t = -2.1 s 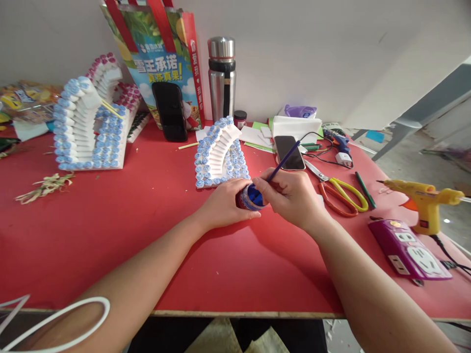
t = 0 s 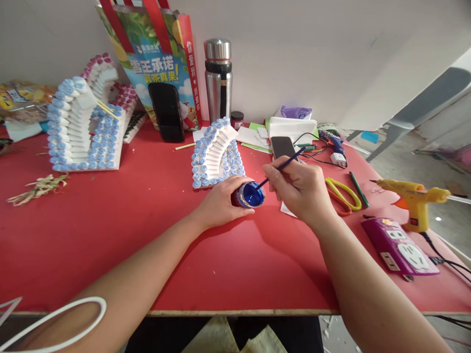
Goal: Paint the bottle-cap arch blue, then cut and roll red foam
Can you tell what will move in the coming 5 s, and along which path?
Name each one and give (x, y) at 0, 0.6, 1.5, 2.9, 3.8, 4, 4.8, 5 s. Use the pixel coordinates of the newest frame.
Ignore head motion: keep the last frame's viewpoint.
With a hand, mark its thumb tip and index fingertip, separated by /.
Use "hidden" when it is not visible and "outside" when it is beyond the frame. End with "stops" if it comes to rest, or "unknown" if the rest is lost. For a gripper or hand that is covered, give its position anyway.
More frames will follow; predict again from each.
small jar of blue paint: (249, 195) (249, 195) (249, 196) (240, 198) stops
blue paintbrush: (278, 170) (282, 166) (281, 167) (255, 185) (251, 183) (250, 185) (248, 187) (247, 187)
left hand: (254, 211)/(257, 185) (255, 211)/(257, 185) (255, 212)/(257, 186) (250, 208)/(256, 193) (250, 208)/(254, 197) (249, 207)/(255, 195) (248, 209)/(253, 202) (248, 208)/(252, 201)
right hand: (267, 171)/(270, 184) (267, 170)/(269, 183) (266, 169)/(267, 181) (246, 195)/(249, 200) (245, 195)/(247, 199) (244, 196)/(247, 200) (243, 199)/(250, 204) (243, 199)/(251, 205)

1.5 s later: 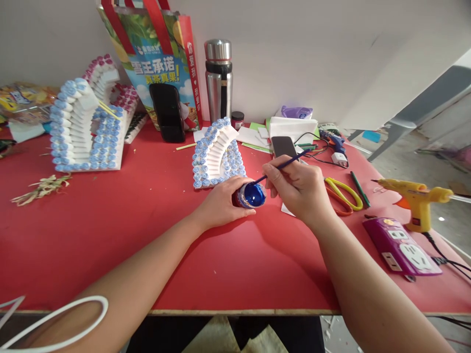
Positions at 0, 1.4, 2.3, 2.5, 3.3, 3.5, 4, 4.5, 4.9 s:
small jar of blue paint: (249, 196) (241, 198) (238, 198) (238, 199) (239, 201) (238, 200) (246, 198) (248, 195) (249, 195)
blue paintbrush: (282, 167) (256, 185) (252, 183) (251, 185) (248, 187) (247, 187) (272, 168) (280, 167) (276, 170)
left hand: (256, 212)/(258, 186) (251, 208)/(257, 193) (251, 208)/(254, 197) (250, 207)/(256, 195) (249, 209)/(253, 202) (249, 208)/(253, 201) (254, 212)/(256, 192) (254, 209)/(255, 187) (254, 209)/(255, 188)
right hand: (267, 169)/(268, 181) (247, 195)/(250, 200) (245, 195)/(248, 198) (244, 196)/(248, 200) (244, 199)/(251, 204) (244, 198)/(251, 205) (252, 186)/(255, 192) (258, 175)/(264, 193) (260, 178)/(263, 190)

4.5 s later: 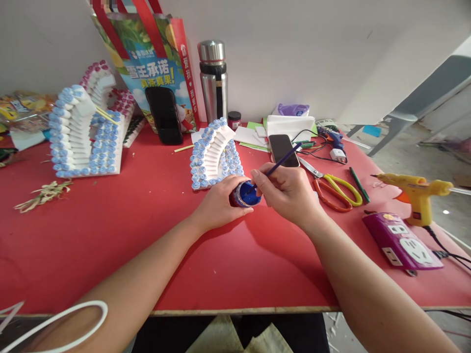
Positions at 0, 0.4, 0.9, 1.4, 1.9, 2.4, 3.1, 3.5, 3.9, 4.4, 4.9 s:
blue paintbrush: (275, 166) (271, 169) (273, 168) (295, 151) (298, 158) (296, 152) (305, 147) (295, 152) (302, 150) (296, 155) (305, 150)
right hand: (253, 174)/(261, 192) (256, 177)/(260, 189) (255, 176)/(260, 187) (283, 149)/(279, 166) (285, 158)/(282, 176) (283, 146)/(282, 164) (293, 141)/(294, 159) (287, 145)/(285, 161) (294, 142)/(293, 158) (288, 149)/(286, 162) (298, 143)/(296, 158)

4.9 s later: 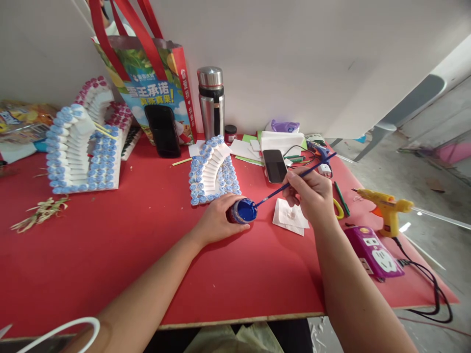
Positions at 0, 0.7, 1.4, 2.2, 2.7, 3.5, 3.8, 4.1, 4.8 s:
blue paintbrush: (295, 179) (290, 183) (298, 181) (293, 182) (291, 183) (283, 181) (280, 179) stops
left hand: (248, 226)/(249, 201) (249, 226)/(249, 201) (248, 227)/(249, 201) (248, 227)/(249, 201) (249, 227)/(250, 201) (252, 232)/(252, 205) (254, 237)/(252, 202) (255, 233)/(248, 196) (253, 223)/(247, 194)
right hand: (289, 174)/(288, 185) (285, 182)/(285, 188) (292, 179)/(290, 186) (285, 175)/(288, 187) (283, 175)/(285, 188) (282, 171)/(280, 181) (283, 170)/(281, 177) stops

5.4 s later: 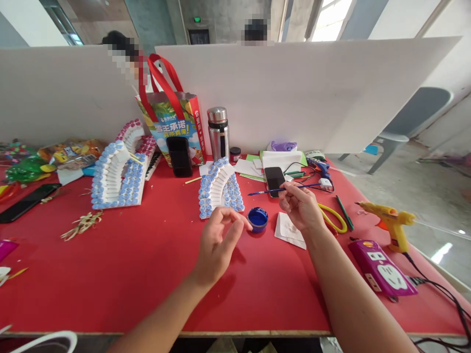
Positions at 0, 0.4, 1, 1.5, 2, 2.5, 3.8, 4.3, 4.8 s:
blue paintbrush: (284, 189) (282, 189) (283, 190) (285, 185) (274, 212) (286, 186) (219, 212) (185, 200) (189, 199)
right hand: (286, 184)/(285, 188) (285, 184)/(284, 188) (287, 184)/(284, 188) (295, 183)/(289, 185) (293, 198)/(284, 202) (304, 192)/(296, 188) (253, 214)/(266, 188) (277, 187)/(268, 187) (234, 167)/(234, 182)

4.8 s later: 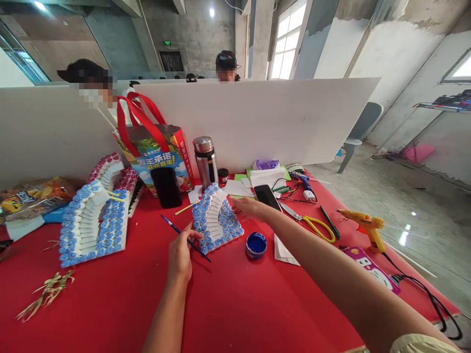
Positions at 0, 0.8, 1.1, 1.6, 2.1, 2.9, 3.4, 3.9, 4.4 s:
blue paintbrush: (185, 237) (156, 276) (156, 277) (157, 277) (157, 277) (155, 278) (156, 277) (160, 275) (155, 276)
small blue and white bottle-cap arch: (216, 220) (207, 251) stops
smartphone with a light-coloured rim: (267, 198) (264, 196) (265, 194) (278, 192) (280, 192) (264, 171) (263, 173) (266, 179) (266, 179)
left hand: (191, 230)/(197, 238) (164, 265)/(175, 273) (164, 267)/(176, 275) (163, 269)/(176, 273) (164, 267)/(175, 273) (160, 265)/(173, 274) (162, 263)/(174, 273) (167, 265)/(179, 273) (163, 267)/(172, 277)
right hand: (228, 195)/(230, 209) (257, 210)/(270, 193) (262, 207)/(272, 194) (275, 205)/(286, 190) (276, 204)/(288, 189) (257, 182)/(271, 166) (258, 183)/(272, 171) (284, 218)/(296, 196) (255, 264)/(259, 218)

